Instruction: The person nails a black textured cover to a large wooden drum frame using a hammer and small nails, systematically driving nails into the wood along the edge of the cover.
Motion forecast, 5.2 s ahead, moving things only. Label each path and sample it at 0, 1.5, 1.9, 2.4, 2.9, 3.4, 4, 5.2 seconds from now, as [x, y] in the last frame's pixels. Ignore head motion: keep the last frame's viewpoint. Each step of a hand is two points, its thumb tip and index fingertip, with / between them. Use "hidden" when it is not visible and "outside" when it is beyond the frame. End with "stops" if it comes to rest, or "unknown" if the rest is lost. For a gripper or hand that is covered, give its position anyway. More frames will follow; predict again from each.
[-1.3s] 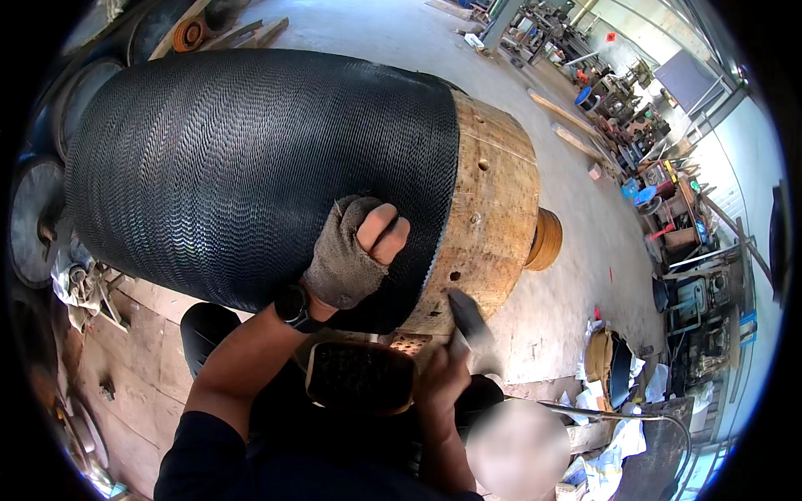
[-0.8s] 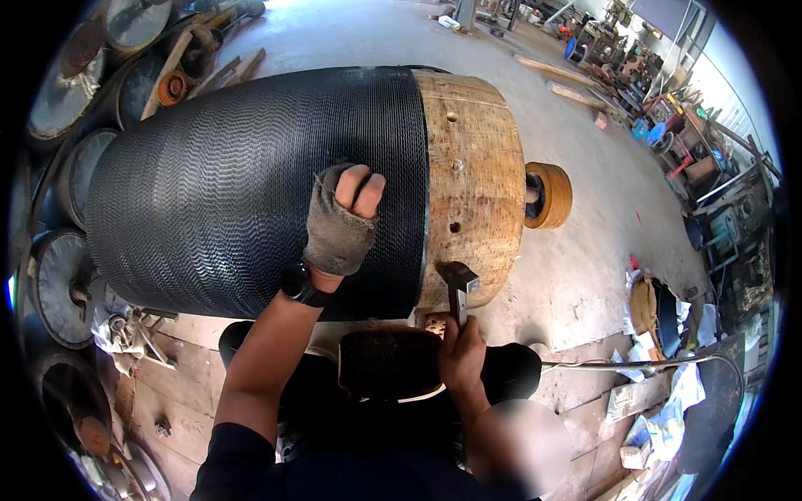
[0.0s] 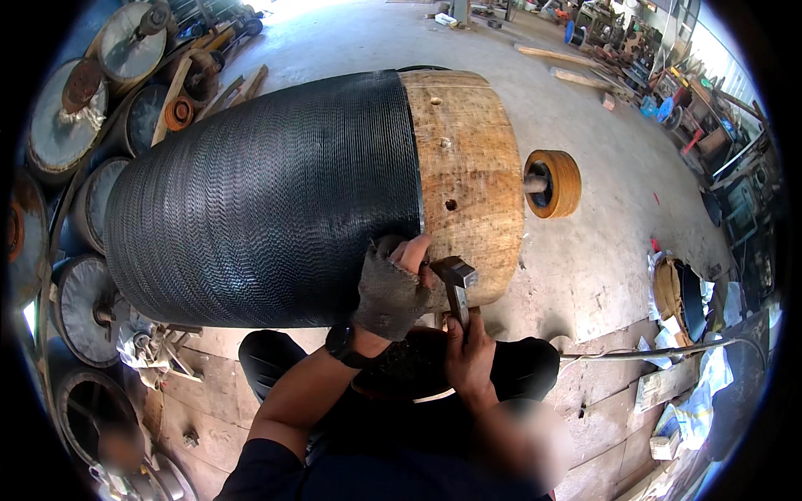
steel hammer: [456, 286] [499, 315] [460, 282] [470, 294] [525, 343] [475, 279] [464, 286] [457, 286]
left hand: [421, 267]/[431, 236] [429, 331]/[429, 297] [438, 372]/[433, 362] [427, 341]/[426, 324] [373, 231]/[382, 211] [369, 221]/[378, 198] [359, 196]/[369, 170] [430, 271]/[424, 222]
right hand: [452, 322]/[461, 321] [461, 324]/[471, 313] [461, 321]/[467, 319] [465, 329]/[468, 335] [466, 337]/[471, 338] [463, 316]/[467, 321] [457, 316]/[468, 308] [454, 324]/[464, 316]

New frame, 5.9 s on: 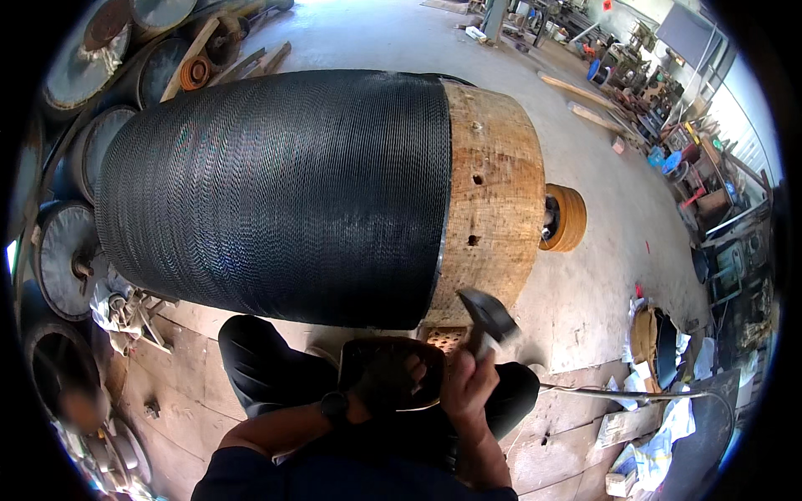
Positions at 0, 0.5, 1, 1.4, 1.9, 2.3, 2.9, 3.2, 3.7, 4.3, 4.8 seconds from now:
steel hammer: [484, 326] [462, 303] [474, 314] [486, 333] [462, 302] [476, 314] [471, 313] [465, 315] [457, 308] [458, 306] [481, 321]
left hand: [421, 383]/[419, 368] [423, 393]/[424, 372] [390, 249]/[411, 228] [390, 244]/[407, 226] [385, 237]/[404, 217] [387, 229]/[406, 208] [380, 212]/[403, 193] [421, 290]/[440, 271] [422, 286]/[441, 257] [434, 288]/[440, 241] [418, 393]/[415, 377]
right hand: [465, 350]/[464, 355] [455, 344]/[464, 340] [459, 349]/[462, 353] [462, 354]/[464, 357] [456, 340]/[464, 343] [450, 343]/[464, 340] [460, 343]/[463, 348] [453, 344]/[458, 351] [449, 341]/[454, 341] [451, 341]/[459, 340] [463, 351]/[463, 352]

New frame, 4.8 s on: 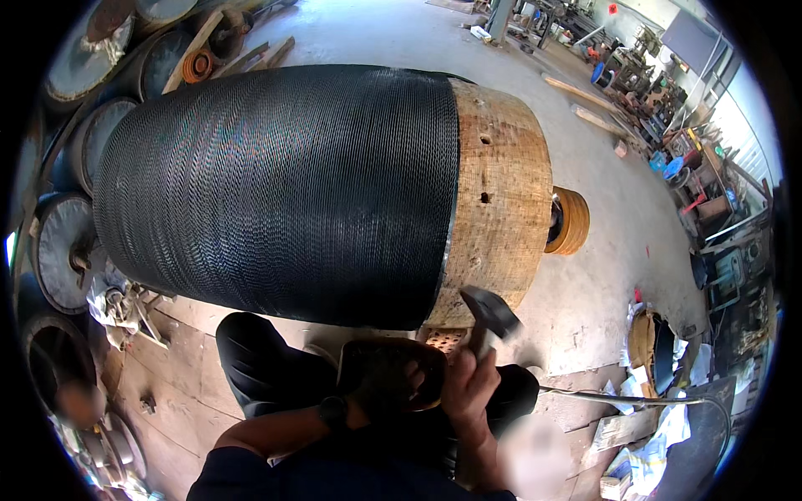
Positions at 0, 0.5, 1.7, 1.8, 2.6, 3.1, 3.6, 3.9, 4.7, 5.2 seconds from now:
steel hammer: [486, 322] [506, 338] [490, 323] [500, 333] [494, 347] [464, 311] [462, 303] [466, 302] [474, 305] [473, 312]
left hand: [419, 393]/[416, 378] [420, 398]/[414, 380] [394, 236]/[408, 217] [393, 235]/[407, 216] [376, 201]/[394, 181] [430, 290]/[446, 274] [437, 284]/[452, 246] [443, 284]/[449, 241] [412, 391]/[410, 380] [419, 390]/[412, 384]
right hand: [468, 351]/[467, 353] [462, 345]/[464, 351] [468, 353]/[464, 355] [469, 353]/[466, 354] [458, 343]/[465, 343] [452, 347]/[460, 349] [447, 343]/[456, 343] [451, 340]/[464, 338] [461, 343]/[466, 346] [464, 341]/[467, 350]

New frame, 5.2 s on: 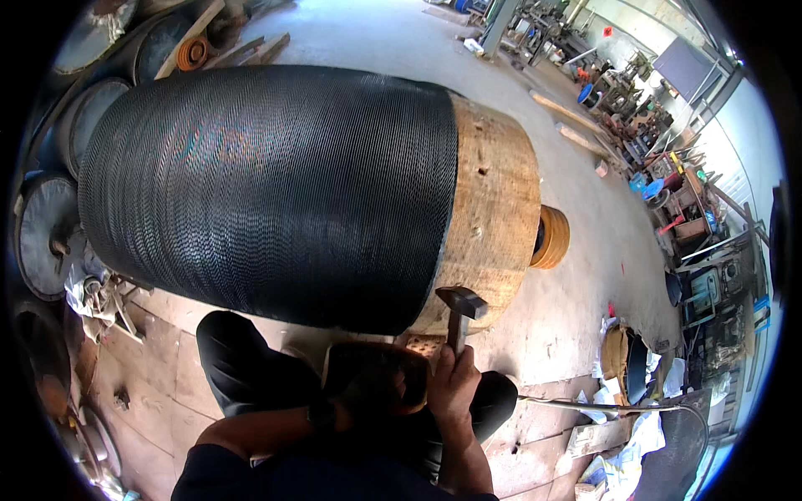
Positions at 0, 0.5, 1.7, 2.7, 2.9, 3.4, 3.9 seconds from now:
steel hammer: [460, 313] [492, 334] [503, 348] [479, 332] [461, 309] [454, 320] [445, 322]
left hand: [403, 390]/[397, 384] [401, 395]/[395, 387] [384, 381]/[378, 370] [368, 238]/[390, 219] [367, 237]/[391, 222] [359, 207]/[381, 196] [412, 297]/[429, 282]
right hand: [451, 341]/[453, 350] [459, 357]/[457, 362] [454, 351]/[455, 349] [437, 347]/[451, 352] [437, 335]/[447, 341] [434, 355]/[447, 352] [430, 358]/[439, 359]

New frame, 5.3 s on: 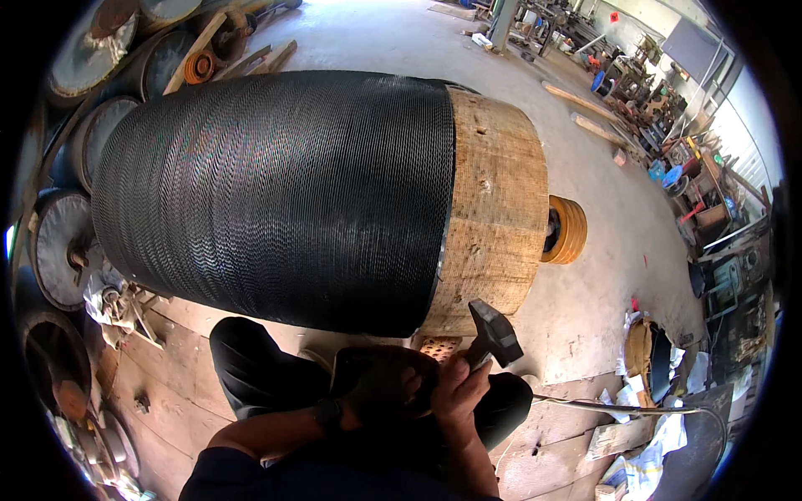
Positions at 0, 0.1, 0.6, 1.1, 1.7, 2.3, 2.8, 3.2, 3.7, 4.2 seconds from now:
steel hammer: [490, 338] [463, 307] [504, 350] [476, 312] [496, 319] [510, 343] [468, 318] [461, 314] [458, 311] [465, 309]
left hand: [417, 399]/[414, 379] [422, 397]/[418, 379] [429, 395]/[424, 376] [426, 396]/[426, 375] [380, 275]/[383, 260] [372, 240]/[388, 216] [355, 212]/[377, 193] [418, 292]/[433, 271] [431, 291]/[439, 247] [435, 296]/[443, 247]

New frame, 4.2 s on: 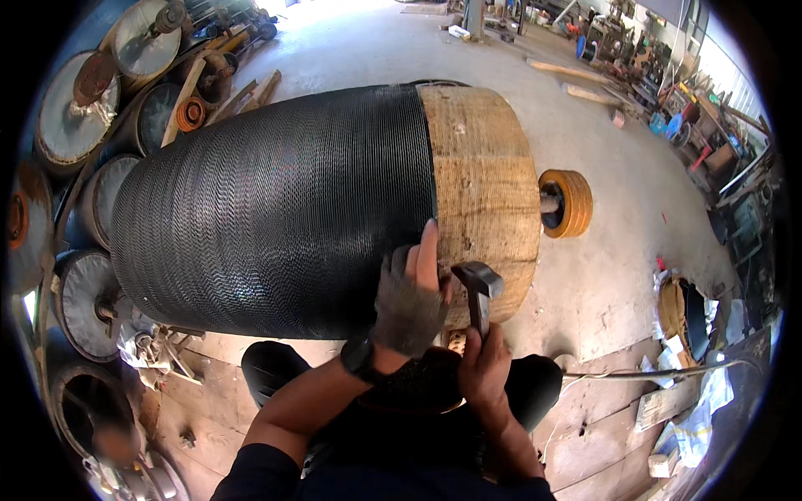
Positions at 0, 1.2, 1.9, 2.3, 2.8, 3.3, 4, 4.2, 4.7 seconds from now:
steel hammer: [477, 292] [471, 294] [478, 294] [491, 305] [499, 319] [479, 308] [475, 320] [473, 316] [483, 320]
large wooden drum with black textured cover: [330, 213] [330, 213] [330, 213] [330, 213] [334, 214] [334, 218] [338, 230] stops
left hand: [442, 282]/[436, 231] [450, 395]/[434, 350] [364, 257]/[366, 242] [367, 243]/[373, 221] [354, 237]/[369, 210] [344, 218]/[361, 192] [433, 303]/[441, 275] [431, 301]/[434, 267] [445, 297]/[437, 251]
right hand: [468, 334]/[481, 326] [457, 329]/[470, 328] [468, 330]/[476, 335] [470, 337]/[479, 340] [468, 335]/[476, 334] [467, 343]/[475, 344] [464, 358]/[474, 353] [465, 354]/[473, 348] [467, 352]/[479, 345]

